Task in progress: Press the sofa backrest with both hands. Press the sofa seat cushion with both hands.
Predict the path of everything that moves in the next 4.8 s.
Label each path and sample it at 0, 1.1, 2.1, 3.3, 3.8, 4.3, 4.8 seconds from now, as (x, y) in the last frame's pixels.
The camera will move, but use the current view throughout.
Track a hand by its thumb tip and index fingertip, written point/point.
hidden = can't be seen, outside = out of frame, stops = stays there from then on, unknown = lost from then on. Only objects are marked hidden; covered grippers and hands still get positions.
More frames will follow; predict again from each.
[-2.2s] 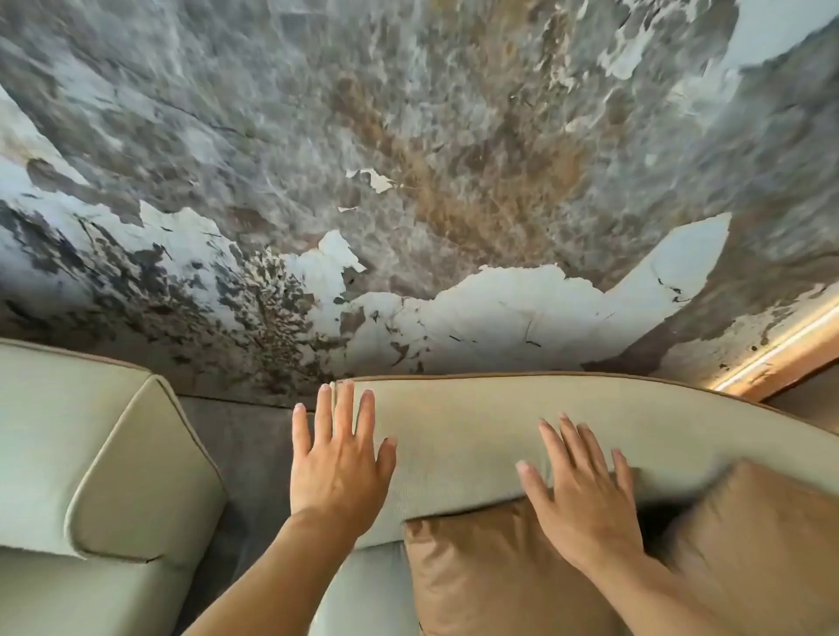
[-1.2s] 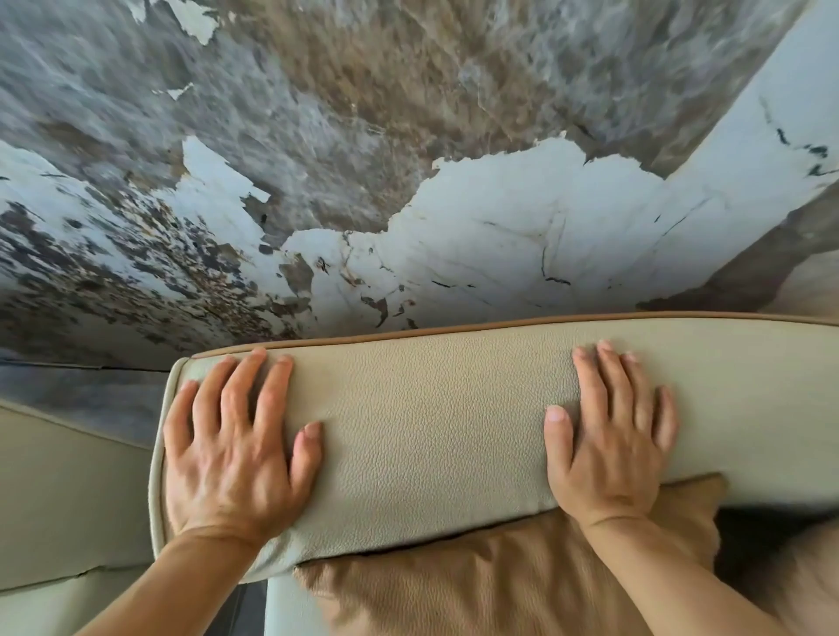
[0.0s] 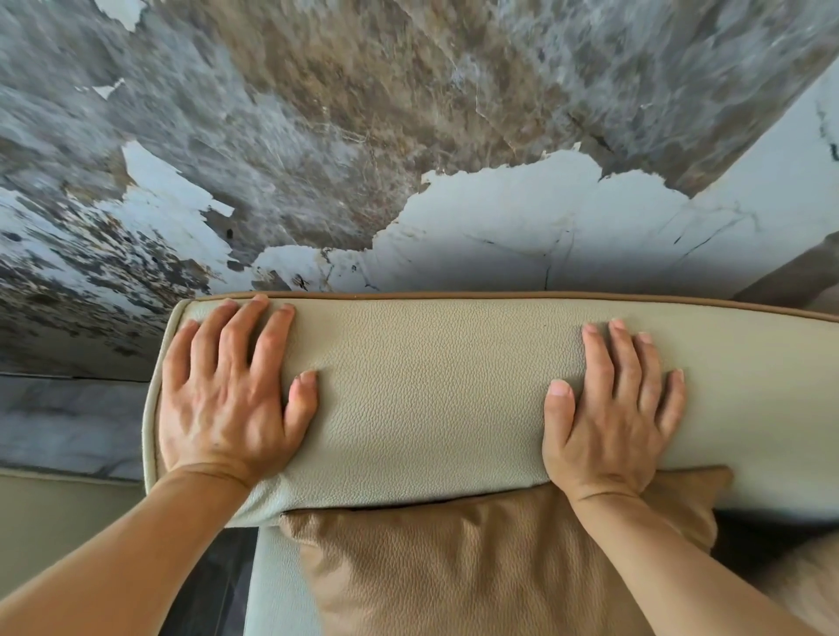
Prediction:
small beige sofa section with brown cushions: (524, 492) (529, 408) (540, 417) (11, 395) stops
large beige sofa with curved armrest: (52, 531) (52, 531) (52, 531) (52, 531) (52, 531) outside outside
left hand: (306, 361)/(270, 305) (342, 267)/(318, 220) (345, 268)/(321, 225) outside outside outside outside
right hand: (563, 373)/(602, 325) (566, 299)/(604, 264) (566, 300)/(603, 267) unknown

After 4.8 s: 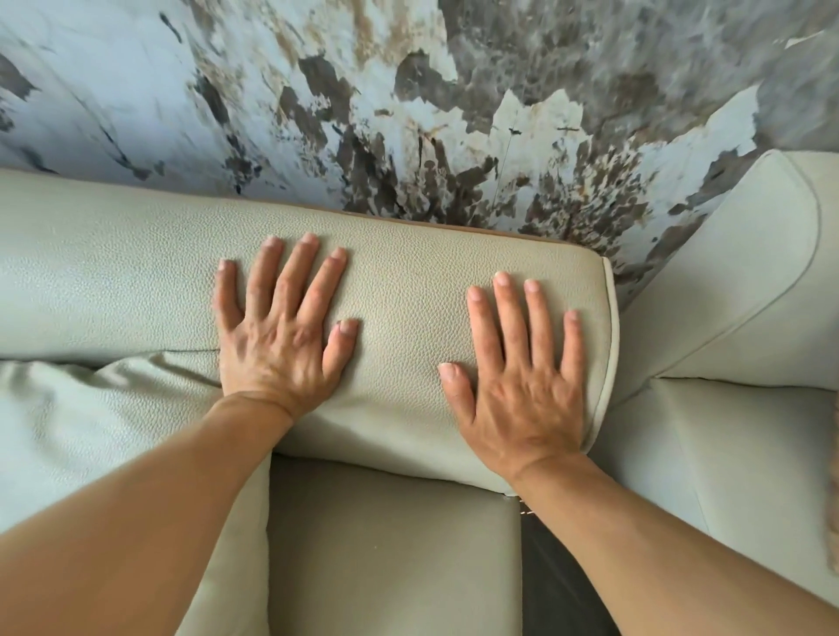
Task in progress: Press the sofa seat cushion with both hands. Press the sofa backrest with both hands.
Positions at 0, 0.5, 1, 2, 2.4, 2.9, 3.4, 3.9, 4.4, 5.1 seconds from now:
large beige sofa with curved armrest: (302, 446) (312, 418) (321, 393) (334, 352) (340, 353) (344, 355) (188, 479) stops
left hand: (349, 310)/(333, 246) (357, 267)/(339, 209) (365, 234)/(346, 180) (372, 188)/(352, 141) (372, 183)/(350, 139) (373, 185)/(351, 143) (352, 202)/(345, 154) (172, 320)/(162, 224) outside unknown
right hand: (451, 360)/(484, 285) (452, 308)/(479, 238) (453, 267)/(477, 203) (452, 206)/(470, 152) (451, 202)/(469, 149) (451, 205)/(468, 151) (451, 224)/(476, 173) (387, 303)/(430, 204) outside outside

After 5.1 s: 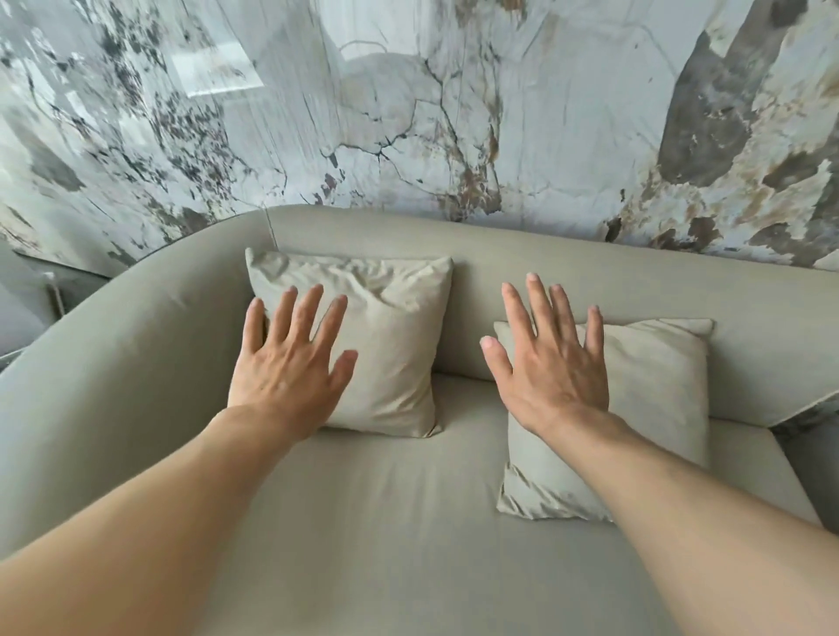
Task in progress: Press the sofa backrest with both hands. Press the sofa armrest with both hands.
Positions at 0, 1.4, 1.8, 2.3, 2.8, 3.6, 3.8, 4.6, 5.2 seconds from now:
large beige sofa with curved armrest: (406, 459) (389, 339) (393, 336) (395, 328) (402, 317) (410, 337) (403, 403) stops
left hand: (350, 343)/(335, 283) (354, 253)/(345, 223) (356, 248)/(347, 217) (361, 238)/(353, 208) (367, 227)/(361, 199) (367, 227)/(363, 202) (366, 225)/(362, 201) (329, 225)/(354, 205) (253, 243)/(293, 227)
right hand: (490, 333)/(509, 278) (403, 259)/(424, 234) (405, 253)/(427, 229) (408, 245)/(429, 221) (412, 235)/(433, 212) (411, 235)/(433, 214) (409, 229)/(434, 213) (339, 260)/(387, 260) (211, 304)/(253, 320)

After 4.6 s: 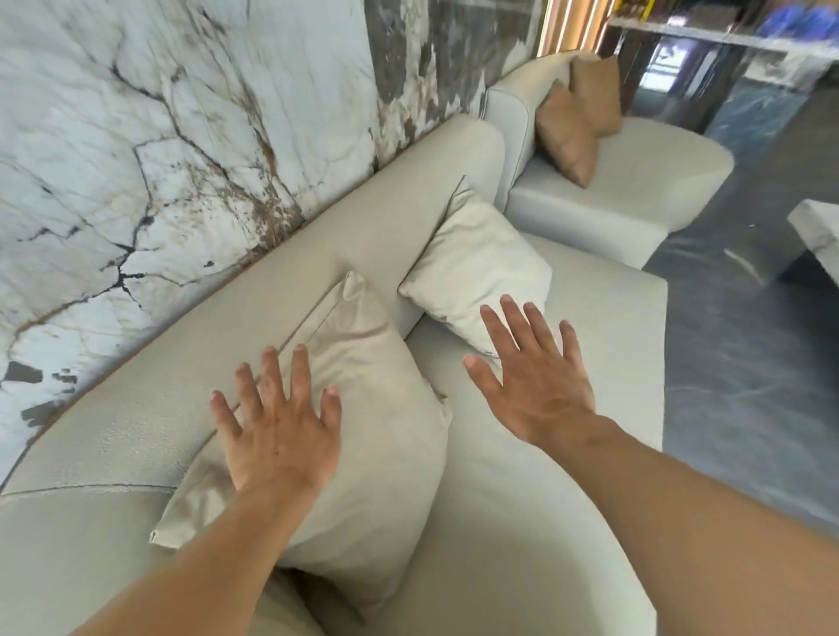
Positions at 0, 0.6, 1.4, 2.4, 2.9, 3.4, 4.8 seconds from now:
large beige sofa with curved armrest: (446, 420) (446, 420) (446, 420) (450, 448) (448, 450) (465, 420) (488, 373)
left hand: (327, 387)/(292, 340) (373, 521)/(361, 429) outside/(243, 616) outside outside outside (374, 544)/(380, 480)
right hand: (479, 357)/(494, 301) (607, 557)/(636, 466) outside outside outside outside outside/(534, 573)

